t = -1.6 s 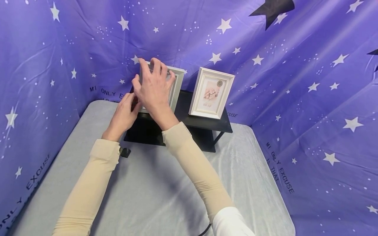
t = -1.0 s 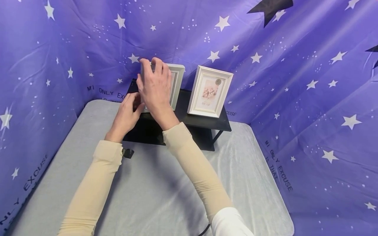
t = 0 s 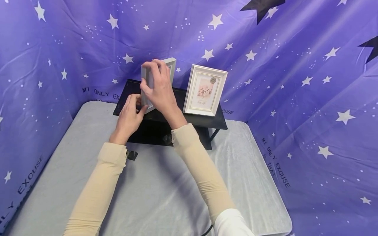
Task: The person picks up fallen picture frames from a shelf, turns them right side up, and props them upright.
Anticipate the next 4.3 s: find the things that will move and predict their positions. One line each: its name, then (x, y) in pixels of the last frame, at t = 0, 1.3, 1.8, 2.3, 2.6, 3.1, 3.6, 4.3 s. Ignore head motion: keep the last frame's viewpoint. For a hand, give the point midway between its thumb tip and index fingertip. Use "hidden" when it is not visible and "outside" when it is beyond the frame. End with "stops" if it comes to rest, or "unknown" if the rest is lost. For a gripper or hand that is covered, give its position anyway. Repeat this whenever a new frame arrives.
left hand: (146, 102) (163, 106) (164, 104) (158, 103) (151, 101) (142, 98) (139, 98) (137, 96)
right hand: (145, 72) (161, 74) (164, 75) (162, 75) (161, 75) (158, 75) (152, 75) (146, 75)

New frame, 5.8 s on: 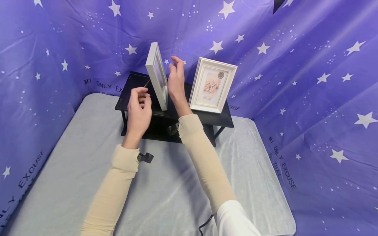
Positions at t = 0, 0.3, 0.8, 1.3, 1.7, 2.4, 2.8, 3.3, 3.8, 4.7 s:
left hand: (148, 92) (153, 91) (154, 89) (151, 90) (148, 87) (145, 81) (140, 79) (137, 77) (134, 74) (136, 71)
right hand: (173, 59) (171, 59) (168, 60) (168, 64) (170, 67) (174, 69) (176, 71) (179, 75) (180, 78) (176, 86)

